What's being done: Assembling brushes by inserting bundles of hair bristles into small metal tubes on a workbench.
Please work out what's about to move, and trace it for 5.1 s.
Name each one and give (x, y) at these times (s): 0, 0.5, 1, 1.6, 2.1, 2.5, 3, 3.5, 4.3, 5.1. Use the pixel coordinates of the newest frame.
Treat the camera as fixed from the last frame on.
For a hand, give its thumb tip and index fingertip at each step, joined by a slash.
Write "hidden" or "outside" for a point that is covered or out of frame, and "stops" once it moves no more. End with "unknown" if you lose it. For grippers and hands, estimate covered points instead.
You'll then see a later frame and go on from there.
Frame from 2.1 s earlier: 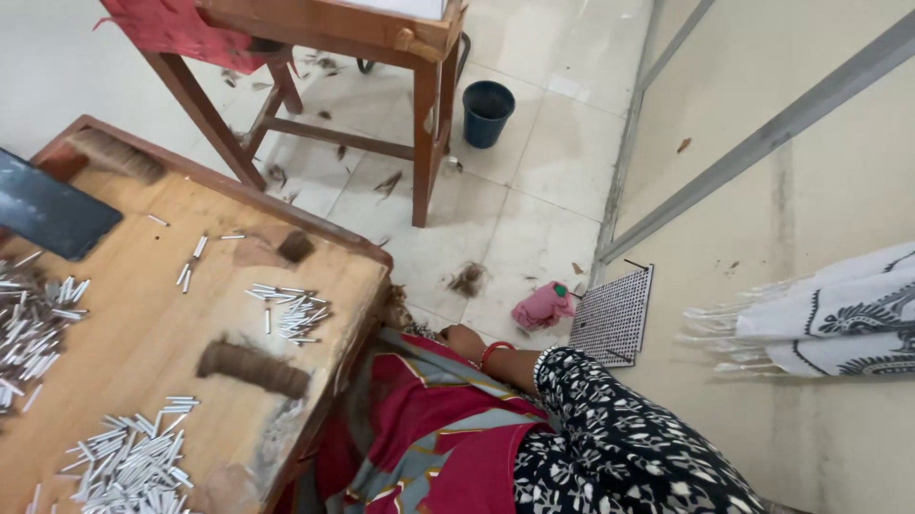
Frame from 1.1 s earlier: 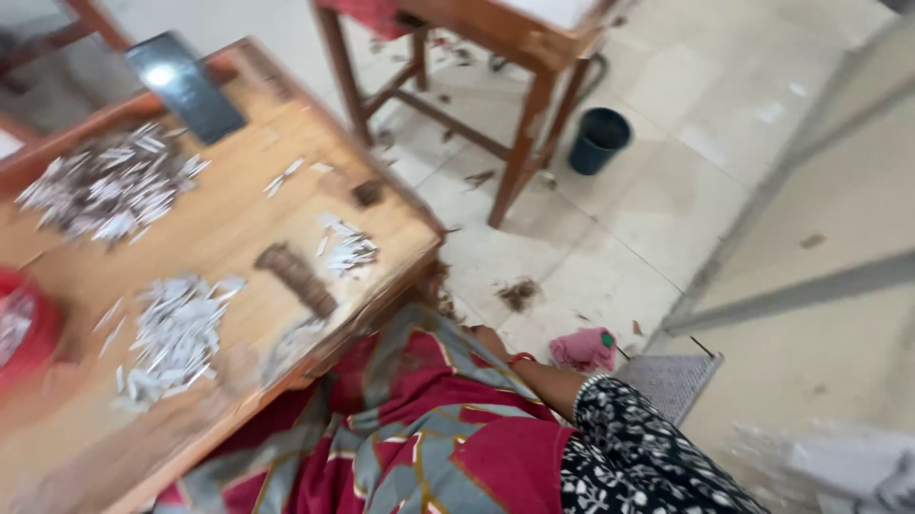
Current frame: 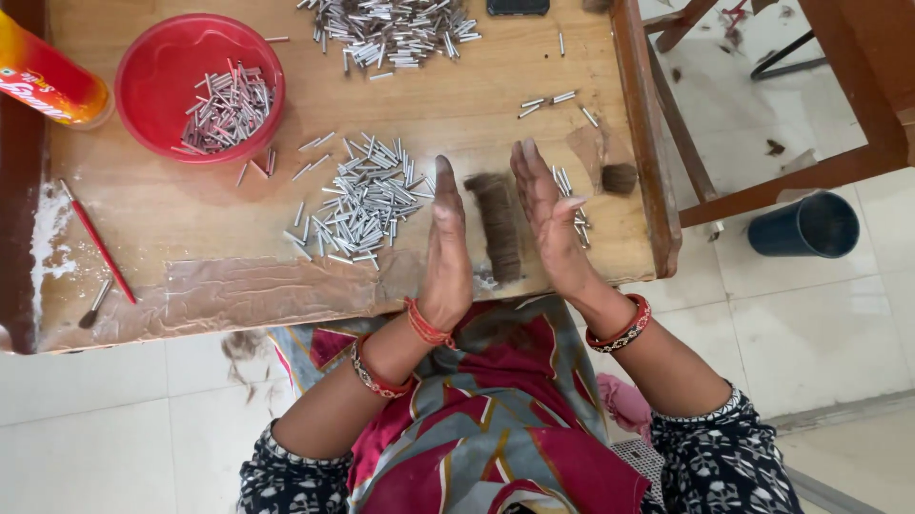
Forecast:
left hand: (440, 216)/(440, 164) (482, 257)/(475, 197) (515, 232)/(488, 154) (496, 250)/(484, 170) (503, 245)/(499, 185) (513, 258)/(517, 173) (511, 266)/(514, 171) (510, 270)/(516, 173) (478, 285)/(471, 273) (507, 309)/(507, 314)
right hand: (573, 201)/(528, 142) (583, 255)/(542, 179) (545, 298)/(523, 274) (554, 288)/(520, 276) (565, 290)/(530, 278) (565, 288)/(530, 277) (528, 288)/(523, 279) (531, 300)/(522, 289) (525, 302)/(521, 290) (530, 319)/(512, 299)

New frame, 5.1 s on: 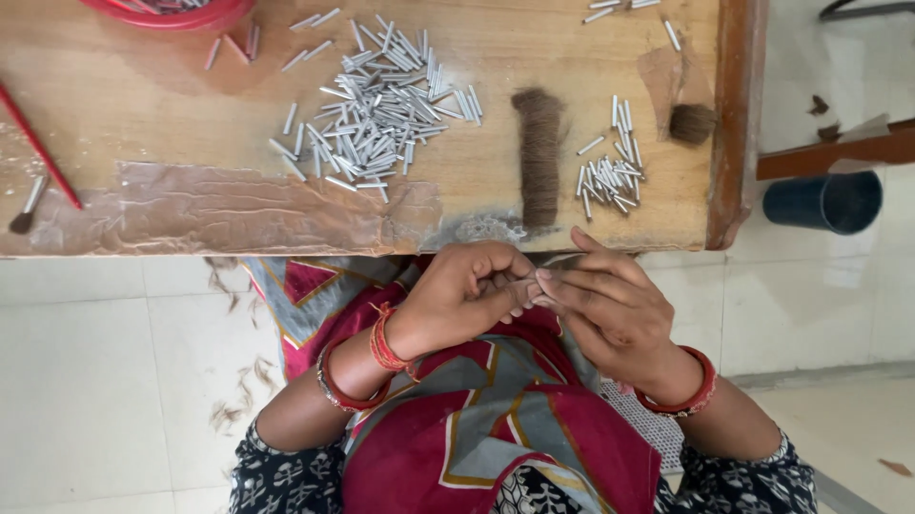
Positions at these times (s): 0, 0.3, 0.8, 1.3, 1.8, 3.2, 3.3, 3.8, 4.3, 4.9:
small tuft of brown bristles: (545, 271) (547, 267) (562, 275) (560, 301) hidden hidden hidden hidden hidden hidden
left hand: (529, 284)/(528, 289) (471, 260)/(473, 257) (466, 254)/(475, 226) (534, 292)/(531, 281) (526, 292)/(522, 280) (537, 239)/(535, 223) (535, 236)/(534, 225) (539, 239)/(537, 218) (536, 238)/(535, 221) (539, 229)/(536, 211)
right hand: (553, 298)/(540, 276) (564, 291)/(546, 276) (568, 295)/(558, 283) (565, 312)/(568, 300) (554, 307)/(556, 294) (604, 252)/(593, 230) (592, 275)/(560, 255) (569, 273)/(552, 257) (558, 268)/(548, 257) (555, 271)/(550, 255)

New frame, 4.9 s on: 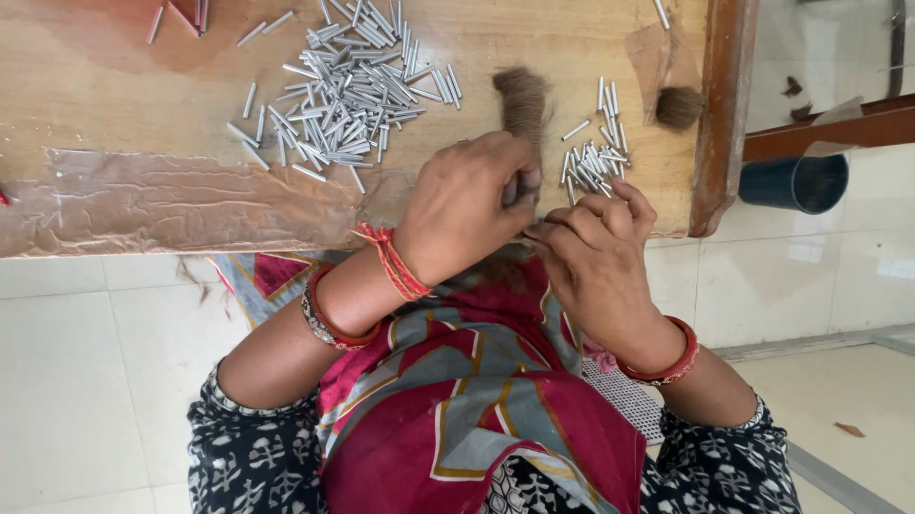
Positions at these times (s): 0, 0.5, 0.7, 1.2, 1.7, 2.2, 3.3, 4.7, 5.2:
small tuft of brown bristles: hidden (518, 244) (519, 250) (522, 250) (541, 249) (541, 250) hidden hidden hidden
left hand: (523, 201)/(519, 181) (497, 247)/(488, 232) (507, 258)/(502, 245) (516, 265)/(517, 265) (398, 113)/(397, 111) (519, 254)/(521, 234) (511, 255)/(505, 244) (524, 203)/(519, 195) (521, 205)/(520, 185)
right hand: (539, 246)/(534, 229) (534, 254)/(532, 242) (531, 265)/(528, 252) (541, 278)/(530, 254) (559, 261)/(552, 246) (552, 274)/(551, 263) (544, 266)/(540, 243) (572, 242)/(535, 221) (539, 236)/(533, 222)

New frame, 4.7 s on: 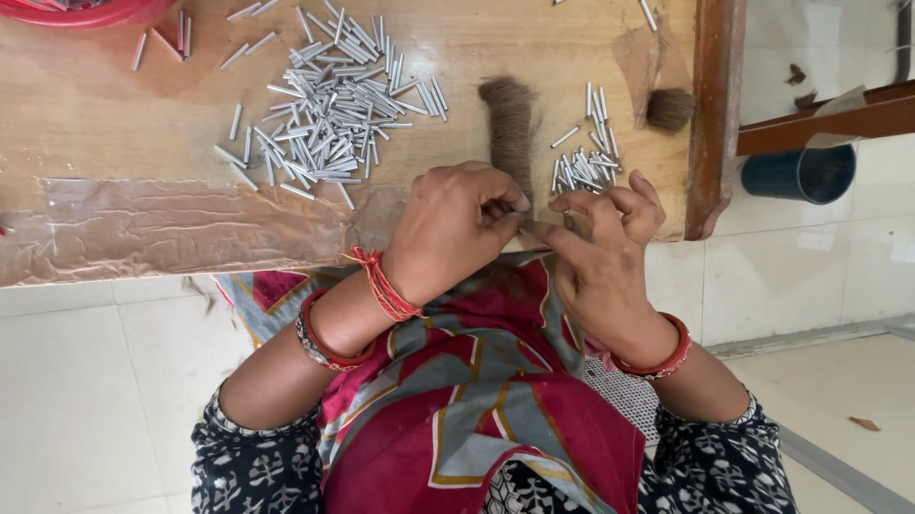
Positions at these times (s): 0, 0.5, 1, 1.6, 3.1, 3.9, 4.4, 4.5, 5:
small silver metal tube: hidden hidden hidden hidden hidden (527, 229) (533, 283) (533, 286) (527, 263)
small tuft of brown bristles: hidden hidden hidden (513, 244) (541, 261) (537, 250) (543, 268) (544, 270) hidden
left hand: (519, 214)/(514, 206) (517, 216)/(515, 196) (519, 210)/(515, 188) (492, 243)/(482, 230) (398, 129)/(404, 120) (516, 239)/(527, 215) (516, 268)/(513, 257) (516, 270)/(513, 261) (504, 254)/(497, 242)
right hand: (569, 250)/(532, 231) (536, 245)/(529, 232) (537, 250)/(538, 242) (528, 259)/(524, 246) (552, 267)/(548, 251) (555, 267)/(552, 254) (544, 287)/(548, 277) (543, 289)/(546, 278) (543, 270)/(539, 253)

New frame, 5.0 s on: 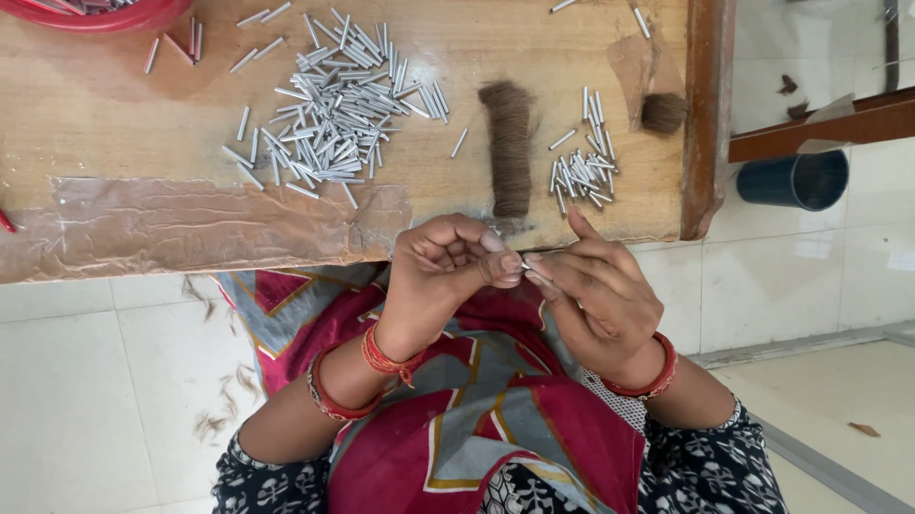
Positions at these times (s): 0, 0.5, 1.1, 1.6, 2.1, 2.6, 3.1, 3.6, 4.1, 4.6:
small silver metal tube: (459, 143) (459, 143) (459, 143) (459, 143) (459, 143) (459, 143) (459, 143) (459, 143) (459, 143) (489, 201)
small tuft of brown bristles: hidden hidden hidden hidden hidden hidden (521, 228) (509, 253) (518, 258) (539, 261)
left hand: (501, 258)/(495, 246) (506, 270)/(498, 255) (515, 278)/(508, 267) (514, 209)/(509, 197) (513, 214)/(510, 195) (521, 223)/(513, 196) (515, 206)/(499, 191) (498, 260)/(490, 246) (514, 275)/(514, 274) (477, 169)/(471, 154)
right hand: (540, 272)/(536, 255) (529, 293)/(540, 246) (545, 290)/(539, 269) (573, 248)/(547, 229) (551, 256)/(530, 238) (535, 246)/(528, 233) (534, 252)/(525, 231) (527, 263)/(523, 255) (529, 285)/(524, 253) (558, 267)/(547, 251)

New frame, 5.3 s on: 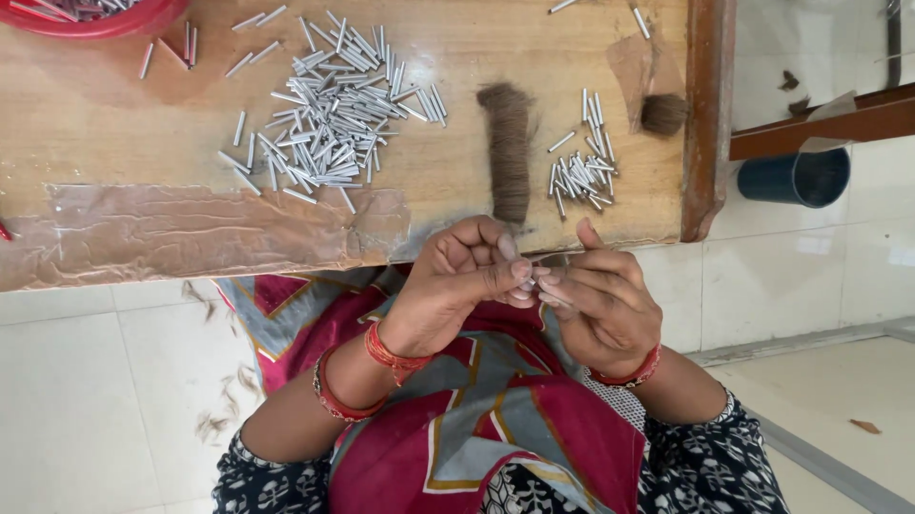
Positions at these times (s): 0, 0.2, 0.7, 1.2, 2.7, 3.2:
small silver metal tube: (528, 281) (531, 286) (524, 272) (523, 271) (547, 233) hidden
left hand: (513, 265)/(511, 253) (514, 269)/(512, 263) (507, 261)/(502, 248) (509, 270)/(501, 256) (500, 248)/(501, 230) (497, 239)/(486, 175)
right hand: (549, 285)/(547, 275) (545, 289)/(545, 279) (538, 277)/(533, 260) (533, 294)/(541, 252) (558, 256)/(553, 238) (561, 251)/(525, 233)

